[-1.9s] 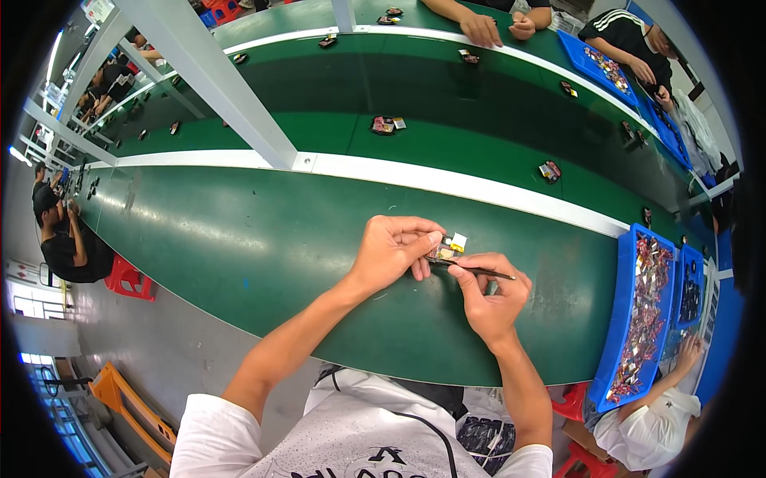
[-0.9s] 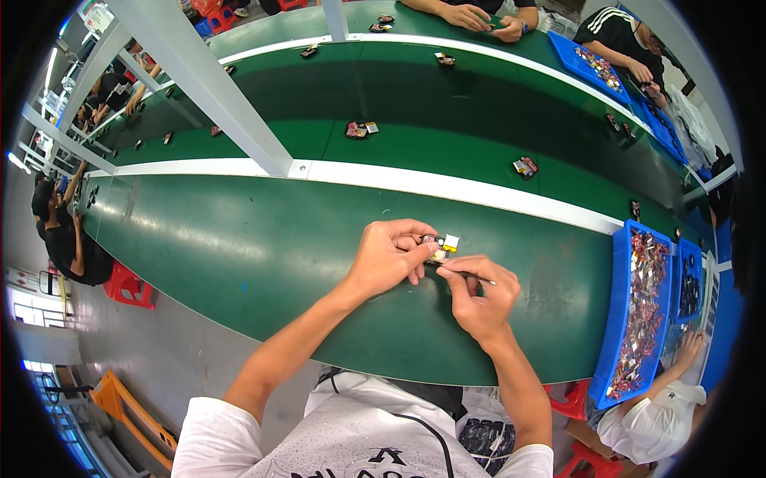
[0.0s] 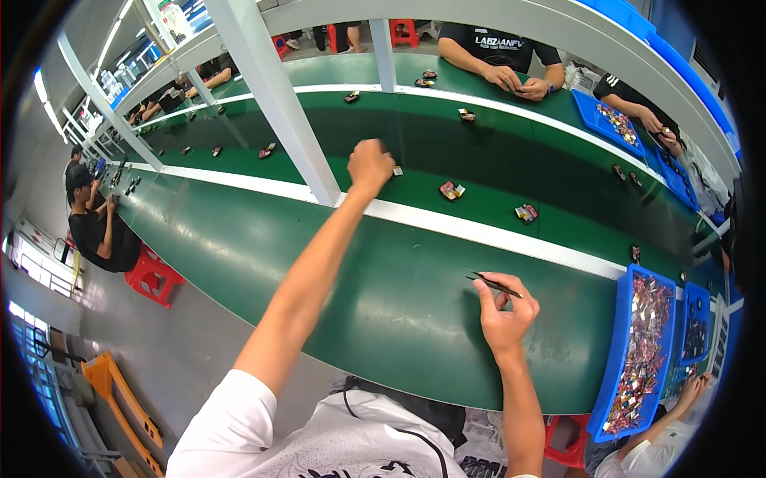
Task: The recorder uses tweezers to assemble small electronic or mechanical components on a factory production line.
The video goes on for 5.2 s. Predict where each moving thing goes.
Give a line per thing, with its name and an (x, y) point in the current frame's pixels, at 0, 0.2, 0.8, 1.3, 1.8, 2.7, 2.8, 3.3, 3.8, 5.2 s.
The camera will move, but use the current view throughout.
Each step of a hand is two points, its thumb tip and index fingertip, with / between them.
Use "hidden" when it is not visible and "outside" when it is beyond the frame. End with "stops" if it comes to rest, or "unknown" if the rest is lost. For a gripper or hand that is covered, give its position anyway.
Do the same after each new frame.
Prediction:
black tweezers: (494, 284) (487, 286) (491, 286) (495, 286) (495, 284) (495, 284) (496, 284) (500, 293) (499, 297) (493, 306)
small black electronic module with battery: (393, 171) (387, 170) (446, 264) (457, 276) (460, 276) (459, 275) (460, 276) (465, 277) (465, 277) (469, 283)
left hand: (387, 155)/(382, 154) (382, 167)/(372, 170) (442, 257)/(442, 254) (453, 272)/(454, 264) (457, 274)/(457, 265) (455, 276)/(458, 262) (454, 275)/(456, 263) (456, 272)/(464, 268) (457, 274)/(464, 265) (463, 284)/(466, 275)
right hand: (480, 282)/(489, 277) (472, 283)/(481, 279) (475, 289)/(482, 283) (478, 285)/(484, 283) (479, 284)/(484, 281) (481, 284)/(484, 279) (481, 284)/(484, 280) (480, 289)/(487, 286) (478, 293)/(486, 291) (474, 299)/(479, 300)

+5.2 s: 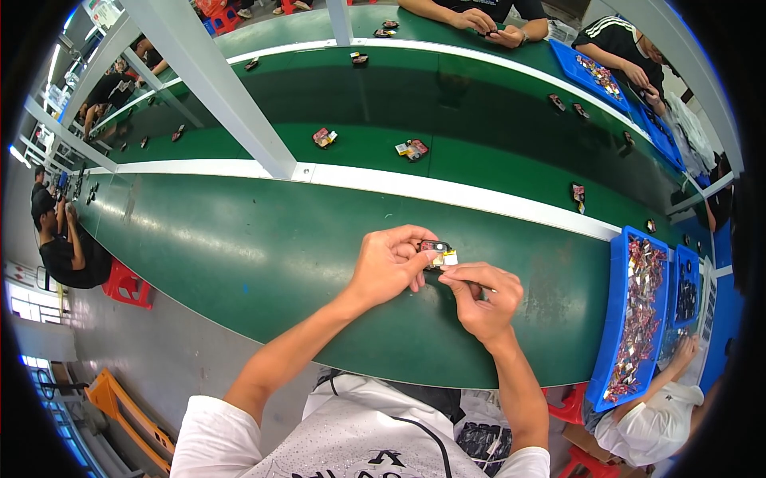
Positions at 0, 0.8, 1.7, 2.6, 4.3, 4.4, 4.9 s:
black tweezers: (469, 281) (493, 258) (479, 262) (481, 257) (479, 255) (481, 256) (480, 268)
small black electronic module with battery: (437, 256) (363, 130) (272, 125) stops
small black electronic module with battery: (412, 149) (412, 149) (394, 138) (438, 255) (430, 253) stops
left hand: (432, 253)/(436, 242) (357, 122)/(344, 112) (380, 132)/(371, 141) (434, 242)/(430, 240) (433, 247)/(433, 240) stops
right hand: (446, 273)/(451, 275) (474, 255)/(485, 249) (459, 260)/(471, 254) (461, 259)/(468, 254) (462, 258)/(466, 253) (462, 259)/(466, 253) (456, 262)/(463, 261)

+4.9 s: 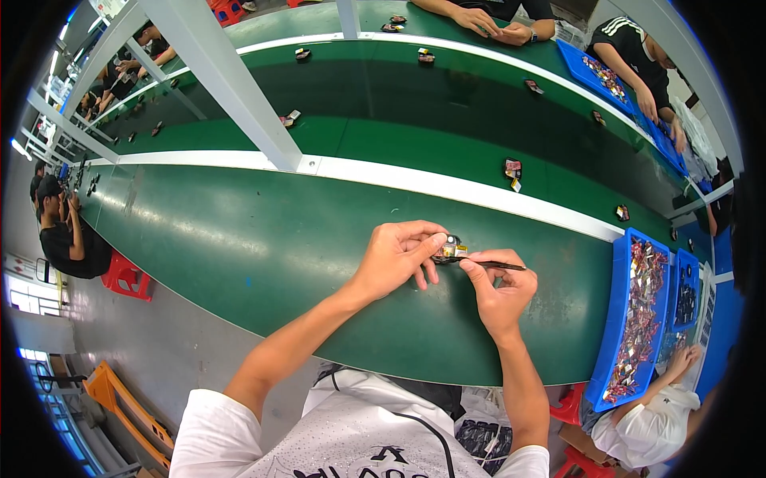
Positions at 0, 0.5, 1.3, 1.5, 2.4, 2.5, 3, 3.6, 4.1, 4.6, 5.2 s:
small black electronic module with battery: (448, 249) (445, 248) (443, 248) (444, 248) (399, 131) (283, 124) stops
small black electronic module with battery: (512, 171) (512, 171) (512, 171) (512, 171) (512, 171) (512, 171) (471, 167) (442, 262) (439, 255) (440, 253) (441, 249)
left hand: (441, 238)/(446, 236) (439, 238)/(447, 235) (436, 237)/(444, 236) (440, 242)/(444, 237) (367, 120)/(356, 112) (374, 114)/(363, 108) (449, 149)/(445, 146) (430, 234)/(430, 234) (433, 237)/(433, 237) stops
right hand: (465, 259)/(472, 257) (461, 260)/(469, 258) (456, 263)/(464, 261) (457, 265)/(464, 263) (469, 250)/(480, 244) (470, 251)/(481, 247) (460, 253)/(472, 249) (470, 254)/(478, 250) (462, 254)/(469, 253) stops

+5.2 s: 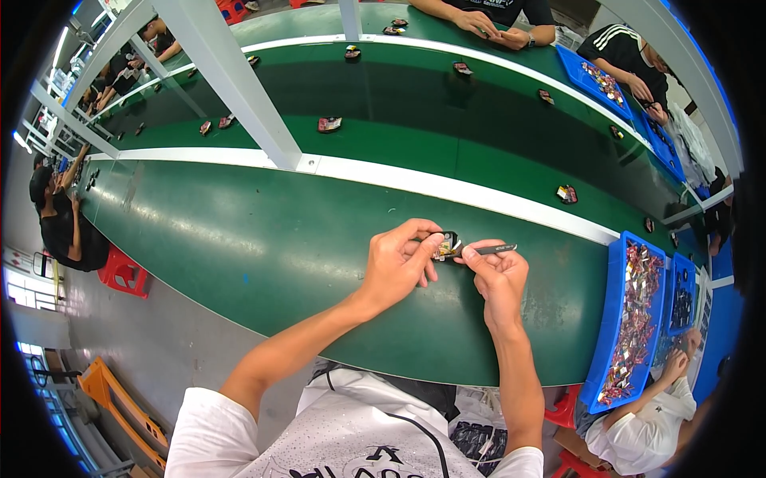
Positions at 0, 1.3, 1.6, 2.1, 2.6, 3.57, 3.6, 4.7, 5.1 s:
black tweezers: (482, 251) (480, 265) (477, 264) (473, 263) (473, 268) (485, 252) (487, 250) (478, 254) (477, 254)
small black electronic module with battery: (445, 246) (440, 244) (438, 244) (436, 246) (437, 249) (447, 180) (435, 165) (377, 126) (377, 126)
small black electronic module with battery: (566, 194) (566, 194) (566, 194) (566, 194) (566, 194) (566, 194) (566, 194) (503, 176) (496, 180)
left hand: (438, 240)/(440, 233) (432, 234)/(438, 232) (431, 231)/(437, 235) (429, 231)/(434, 235) (432, 234)/(436, 238) (413, 168)/(411, 163) (405, 150)/(402, 146) (478, 160)/(466, 166) (484, 164)/(466, 168)
right hand: (469, 250)/(470, 247) (459, 259)/(466, 255) (457, 259)/(463, 256) (454, 261)/(460, 254) (452, 263)/(458, 260) (466, 248)/(476, 244) (470, 245)/(482, 241) (461, 249)/(474, 247) (461, 250)/(473, 246)

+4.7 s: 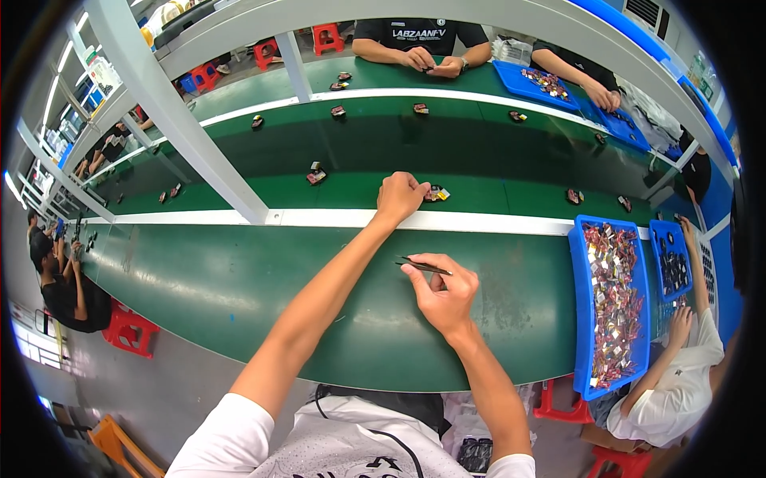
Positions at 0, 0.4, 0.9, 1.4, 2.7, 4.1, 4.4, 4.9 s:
small black electronic module with battery: (434, 194) (428, 198) (419, 191) (409, 192) (371, 215) (361, 257) (360, 257) (367, 260)
left hand: (425, 186)/(417, 194) (433, 188)/(416, 195) (417, 183)/(408, 192) (411, 187)/(399, 200) (386, 207)/(390, 210) (386, 265)/(387, 259) (386, 267)/(390, 249) (385, 264)/(395, 259)

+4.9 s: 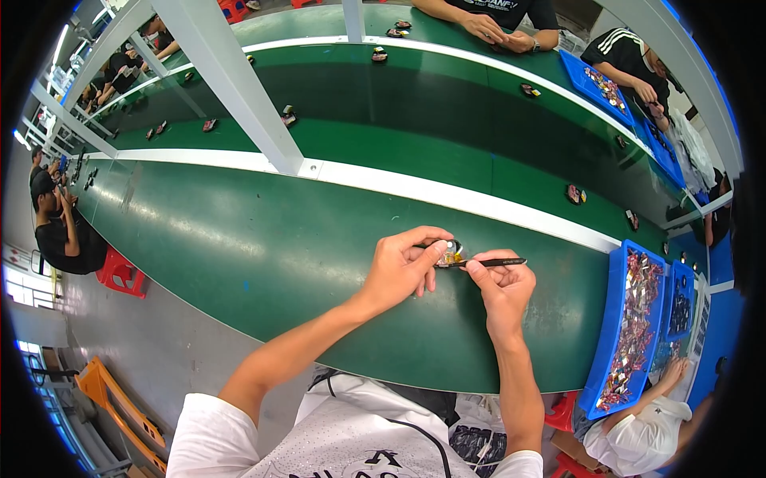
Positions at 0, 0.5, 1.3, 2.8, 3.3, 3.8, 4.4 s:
black tweezers: (491, 263) (490, 271) (480, 275) (468, 273) (470, 266) (471, 267) (502, 256)
small black electronic module with battery: (449, 253) (450, 258) (447, 256) (431, 244) (404, 107) (364, 133) (364, 133)
small black electronic module with battery: (576, 194) (576, 194) (576, 194) (576, 194) (576, 194) (552, 188) (480, 267)
left hand: (441, 246)/(449, 240) (442, 246)/(454, 245) (438, 242)/(448, 242) (430, 239)/(436, 231) (415, 106)/(400, 102) (515, 167)/(502, 164) (437, 227)/(436, 225)
right hand: (470, 263)/(477, 255) (465, 267)/(472, 266) (461, 269)/(468, 264) (450, 268)/(460, 262) (456, 262)/(467, 259) (458, 264)/(467, 261) (485, 252)/(493, 249)

